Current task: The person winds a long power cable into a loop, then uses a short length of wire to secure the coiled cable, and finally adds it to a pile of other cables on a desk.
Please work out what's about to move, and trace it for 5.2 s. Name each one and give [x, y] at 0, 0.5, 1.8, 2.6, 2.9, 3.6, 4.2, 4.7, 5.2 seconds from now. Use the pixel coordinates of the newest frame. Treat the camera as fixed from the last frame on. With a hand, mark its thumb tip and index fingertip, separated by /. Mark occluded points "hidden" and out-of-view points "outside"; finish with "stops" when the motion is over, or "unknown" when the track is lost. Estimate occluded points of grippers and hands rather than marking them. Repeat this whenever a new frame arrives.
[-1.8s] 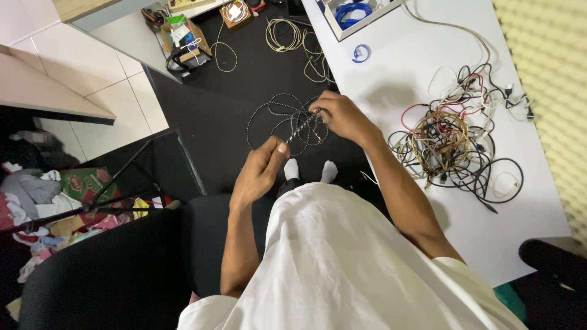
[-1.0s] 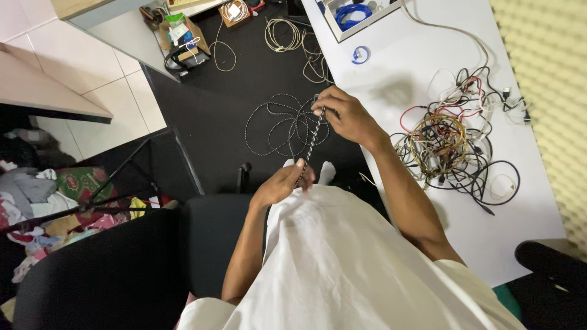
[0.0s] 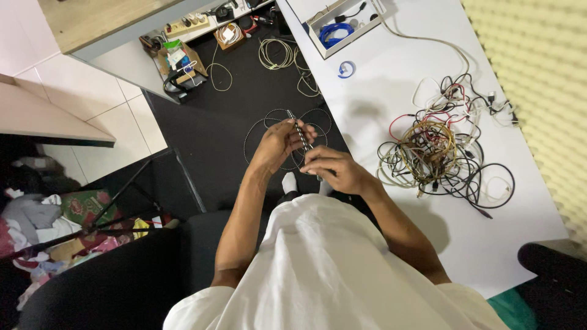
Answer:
black and white braided cable: [302, 135] [297, 142] [320, 123] [316, 145] [342, 173] [365, 195] [378, 171] [396, 132] [400, 105]
left hand: [289, 118]/[302, 126] [282, 109]/[295, 118] [319, 160]/[322, 156] [341, 206]/[344, 197] [325, 190]/[327, 182] [329, 180]/[334, 177] [320, 164]/[322, 167] [335, 132]/[338, 132] [347, 123]/[348, 125]
right hand: [311, 173]/[303, 171] [311, 176]/[314, 167] [314, 105]/[315, 122] [335, 152]/[341, 174] [372, 187]/[376, 207] [403, 236]/[387, 234] [407, 233]/[386, 228] [405, 187]/[390, 191] [398, 158]/[388, 161]

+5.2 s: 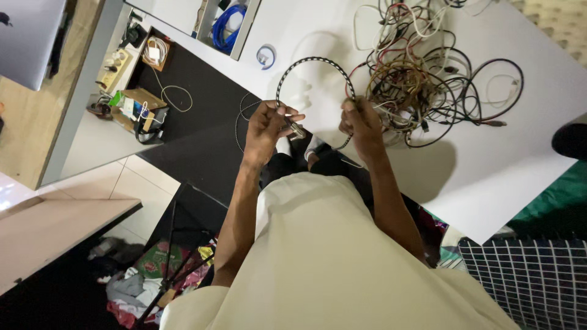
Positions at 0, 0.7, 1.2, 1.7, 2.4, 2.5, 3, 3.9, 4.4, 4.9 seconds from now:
black and white braided cable: [315, 60] [322, 63] [333, 85] [334, 86] [344, 95] [342, 92] [329, 87] [341, 93] [331, 100] [308, 100]
left hand: [282, 109]/[287, 108] [306, 105]/[305, 107] [330, 123]/[328, 103] [336, 115]/[342, 104] [329, 98]/[340, 100] [323, 93]/[338, 94] [318, 90]/[331, 90] [328, 59]/[332, 69] [332, 63]/[322, 75] [306, 64]/[295, 72]
right hand: [350, 103]/[345, 111] [334, 111]/[327, 108] [347, 117]/[343, 115] [356, 118]/[350, 107] [344, 119]/[342, 107] [336, 118]/[337, 103] [321, 102]/[325, 88] [328, 153]/[319, 158] [347, 176]/[346, 173] [359, 156]/[354, 161]

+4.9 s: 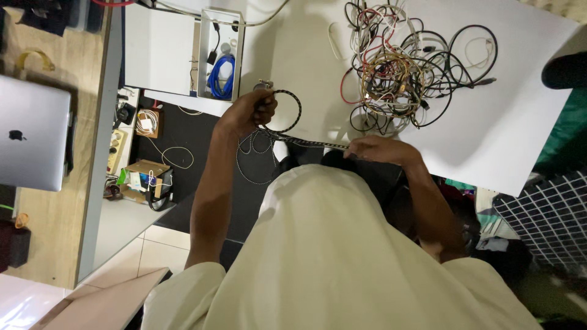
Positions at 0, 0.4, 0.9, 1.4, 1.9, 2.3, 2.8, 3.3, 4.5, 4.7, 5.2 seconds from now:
black and white braided cable: [284, 119] [285, 137] [292, 118] [299, 119] [303, 118] [318, 123] [317, 129] [277, 129] [327, 110] [339, 107] [332, 111]
left hand: [270, 89]/[263, 100] [280, 110]/[276, 116] [276, 86]/[271, 101] [276, 100]/[279, 109] [279, 113]/[301, 115] [289, 120]/[285, 115] [302, 113]/[310, 134] [255, 114]/[265, 134] [303, 111]/[316, 117] [315, 112]/[326, 117] [315, 114]/[328, 122]
right hand: [351, 150]/[348, 156] [352, 150]/[344, 149] [327, 175]/[322, 147] [304, 145]/[308, 132] [320, 125]/[325, 125] [332, 111]/[340, 114] [322, 121]/[324, 121] [307, 141]/[298, 137] [353, 106]/[335, 102] [363, 103]/[353, 105] [356, 117]/[337, 115]

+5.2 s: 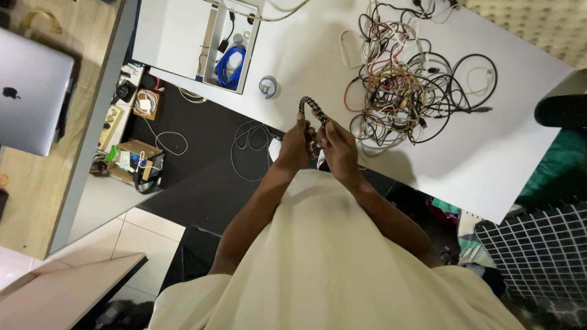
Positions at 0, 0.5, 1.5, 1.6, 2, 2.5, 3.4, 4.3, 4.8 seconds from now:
black and white braided cable: [312, 115] [292, 126] [296, 156] [295, 165] [271, 183] [267, 149] [285, 145] [317, 140] [328, 143]
left hand: [298, 116]/[310, 125] [276, 126]/[292, 131] [284, 136]/[275, 141] [286, 143]/[278, 147] [282, 162]/[275, 156] [266, 140]/[262, 125] [265, 151]/[264, 135] [299, 147]/[296, 128] [313, 156]/[309, 136]
right hand: [331, 124]/[314, 119] [315, 125]/[301, 136] [322, 162]/[311, 164] [318, 154]/[307, 150] [282, 152]/[284, 153] [295, 139]/[289, 141] [310, 131]/[301, 140] [341, 122]/[338, 137] [348, 133]/[339, 141]

